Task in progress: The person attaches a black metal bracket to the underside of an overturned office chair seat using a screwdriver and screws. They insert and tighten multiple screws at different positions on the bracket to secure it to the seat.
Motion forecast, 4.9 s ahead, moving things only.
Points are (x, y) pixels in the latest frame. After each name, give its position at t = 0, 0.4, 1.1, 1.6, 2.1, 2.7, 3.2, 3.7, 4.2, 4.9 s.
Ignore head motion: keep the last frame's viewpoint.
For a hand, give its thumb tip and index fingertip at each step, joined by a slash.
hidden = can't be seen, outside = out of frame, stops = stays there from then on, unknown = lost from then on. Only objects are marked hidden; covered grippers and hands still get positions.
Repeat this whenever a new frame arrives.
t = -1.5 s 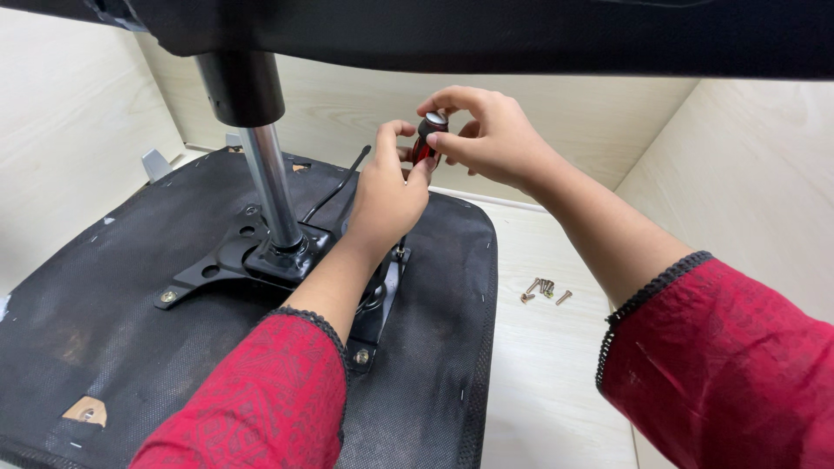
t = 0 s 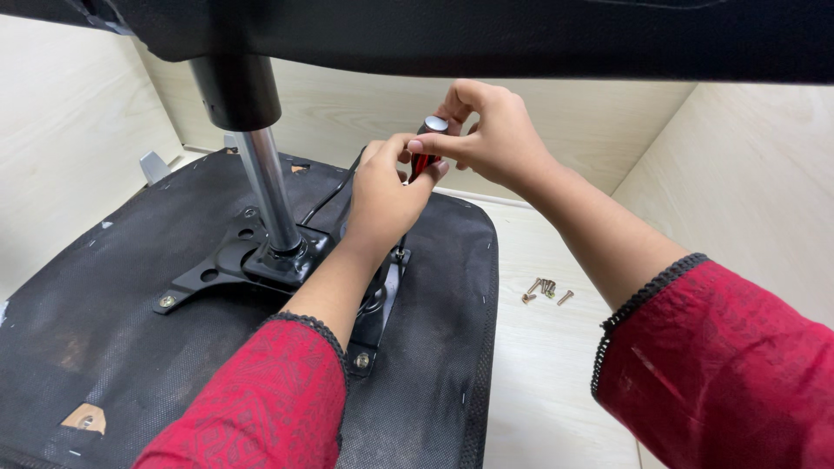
red and black screwdriver: (421, 164) (423, 154) (416, 163) (418, 165) (416, 159) (420, 159) (420, 158) (424, 170) (423, 177) (405, 179)
left hand: (445, 162)/(423, 142) (424, 159)/(413, 133) (438, 164)/(413, 146) (446, 165)/(418, 142) (432, 155)/(415, 142) (431, 157)/(418, 139) (429, 161)/(412, 144) (436, 173)/(423, 145) (407, 166)/(411, 145) (346, 165)/(366, 148)
right hand: (412, 144)/(442, 125) (429, 139)/(417, 112) (422, 141)/(421, 115) (421, 141)/(414, 116) (420, 147)/(414, 113) (423, 141)/(417, 113) (428, 146)/(415, 107) (419, 158)/(426, 119) (424, 144)/(426, 115) (390, 146)/(397, 126)

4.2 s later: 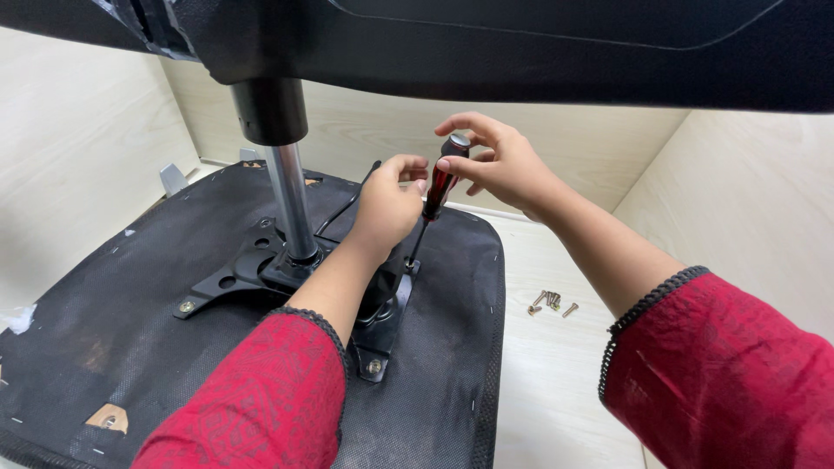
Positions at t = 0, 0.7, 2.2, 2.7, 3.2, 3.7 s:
red and black screwdriver: (438, 193) (420, 194) (442, 211) (429, 204) (425, 199) (419, 192)
left hand: (422, 182)/(425, 162) (364, 180)/(382, 165) (438, 183)/(440, 178) (444, 183)/(428, 160) (444, 184)/(434, 160) (441, 185)/(430, 179)
right hand: (440, 162)/(441, 135) (408, 164)/(414, 145) (439, 175)/(436, 147) (436, 171)/(434, 147) (424, 166)/(448, 145) (413, 171)/(447, 154)

